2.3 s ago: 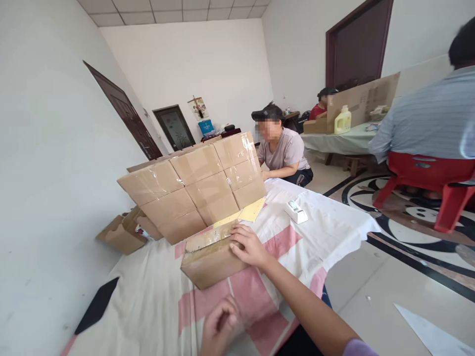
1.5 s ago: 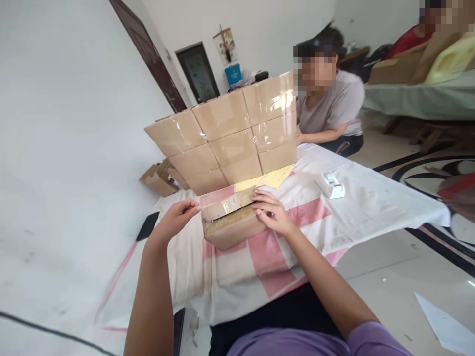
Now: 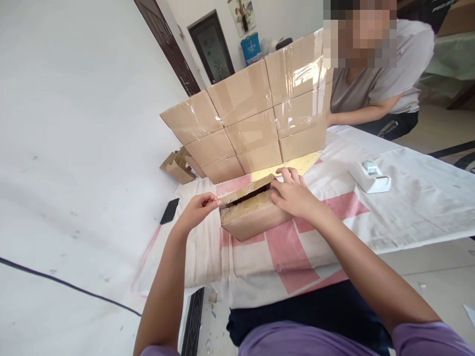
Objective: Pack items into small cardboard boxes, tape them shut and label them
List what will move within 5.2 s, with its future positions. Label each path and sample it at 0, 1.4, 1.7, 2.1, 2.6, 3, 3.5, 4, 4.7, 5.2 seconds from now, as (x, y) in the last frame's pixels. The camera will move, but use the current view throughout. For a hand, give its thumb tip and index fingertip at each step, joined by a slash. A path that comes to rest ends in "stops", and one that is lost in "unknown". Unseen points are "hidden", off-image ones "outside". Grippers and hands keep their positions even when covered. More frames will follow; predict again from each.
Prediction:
left hand: (222, 200)/(215, 208) (230, 202)/(221, 206) (230, 201)/(226, 205) (225, 202)/(219, 208) (231, 202)/(227, 206) (232, 203)/(226, 204) (236, 206)/(232, 208) (234, 206)/(230, 213) (230, 209)/(227, 214) (225, 204)/(223, 211)
right hand: (271, 189)/(272, 192) (273, 191)/(273, 183) (272, 191)/(273, 182) (272, 191)/(273, 182) (272, 191)/(273, 182) (276, 195)/(272, 183) (278, 197)/(272, 192) stops

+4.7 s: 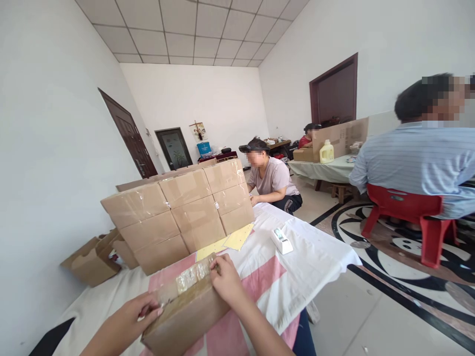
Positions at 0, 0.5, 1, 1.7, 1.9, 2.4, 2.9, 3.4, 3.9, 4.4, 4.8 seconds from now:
small cardboard box with taped flaps: (187, 309) (186, 309) (187, 307) (190, 303) (185, 306) (186, 300) (186, 298) stops
left hand: (160, 306)/(155, 316) (155, 299)/(151, 312) (157, 294)/(150, 305) (164, 296)/(161, 295) (150, 289)/(150, 289) (138, 302)/(144, 303) (153, 306)/(158, 305) (144, 307)/(151, 308) (157, 342)/(156, 303) (163, 323)/(161, 311) (167, 320)/(163, 296)
right hand: (216, 273)/(210, 271) (216, 272)/(209, 270) (214, 273)/(210, 272) (207, 272)/(206, 284) (208, 273)/(198, 267) (208, 269)/(197, 266) (206, 270)/(200, 267) (204, 265)/(205, 272) (205, 286)/(203, 252) (205, 289)/(204, 265) (204, 272)/(205, 272)

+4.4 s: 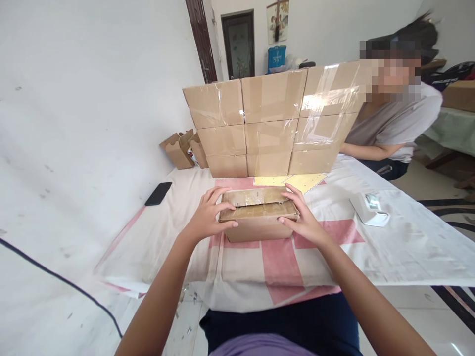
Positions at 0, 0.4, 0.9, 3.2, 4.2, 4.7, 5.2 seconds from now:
small cardboard box with notched flaps: (177, 151) (177, 151) (177, 151) (177, 145) (173, 144) (171, 141) (138, 156)
white and brown snack packet: hidden hidden hidden (195, 151) (189, 148) (186, 146) (166, 168)
left hand: (237, 223)/(235, 212) (240, 222)/(237, 203) (236, 224)/(233, 203) (191, 158)/(172, 156) (186, 158)/(166, 157) (179, 152)/(161, 149) (156, 186)/(122, 182)
right hand: (278, 217)/(280, 196) (280, 203)/(277, 202) (265, 201)/(264, 198) (207, 179)/(198, 163) unknown

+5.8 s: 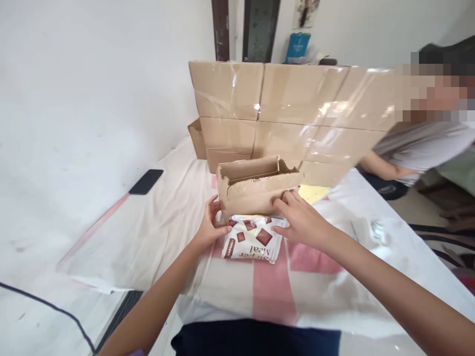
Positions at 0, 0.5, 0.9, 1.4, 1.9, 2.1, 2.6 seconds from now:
small cardboard box with notched flaps: (258, 190) (271, 218) (278, 221) (273, 226) (272, 250) (280, 252) (278, 264)
white and brown snack packet: (254, 238) (260, 274) (265, 254) (270, 230) (274, 227) hidden hidden
left hand: (231, 227)/(217, 196) (243, 245)/(225, 204) (253, 254)/(233, 208) (248, 256)/(232, 208) (243, 254)/(235, 211) (234, 237)/(241, 217) (243, 235)/(250, 231)
right hand: (272, 228)/(271, 212) (275, 270)/(278, 278) unknown

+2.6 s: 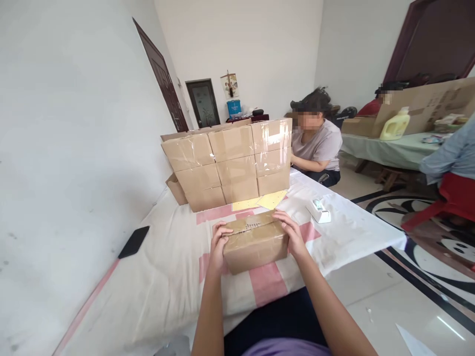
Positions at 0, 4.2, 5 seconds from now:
small cardboard box with notched flaps: (254, 242) (249, 230) (249, 230)
left hand: (226, 235)/(231, 231) (243, 243)/(241, 228) (242, 243)/(239, 228)
right hand: (281, 220)/(273, 214) (322, 203)/(325, 204) (315, 199)/(320, 201)

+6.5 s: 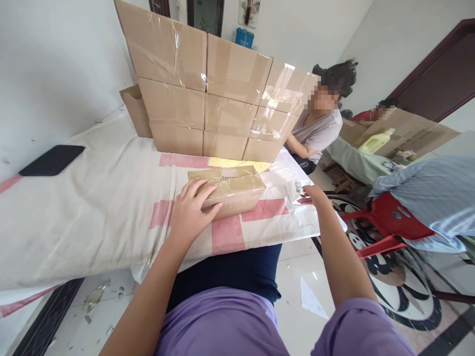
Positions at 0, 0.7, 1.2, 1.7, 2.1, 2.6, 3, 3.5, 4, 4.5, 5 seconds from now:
left hand: (217, 202)/(216, 188) (218, 202)/(216, 188) (219, 200)/(217, 187) (220, 201)/(219, 187) (220, 201)/(220, 187) (243, 222)/(252, 218) (295, 207)/(307, 194) (299, 201)/(307, 199) (298, 202)/(307, 194) (299, 203)/(302, 189) (306, 204)/(301, 210)
right hand: (298, 186)/(299, 188) (302, 187)/(300, 191) (306, 191)/(302, 194) (306, 196)/(304, 203) (306, 203)/(305, 209) (302, 203)/(304, 211) (307, 206)/(310, 215) (306, 205)/(308, 214) (306, 205)/(307, 214) (315, 196)/(316, 195) (304, 189)/(305, 180)

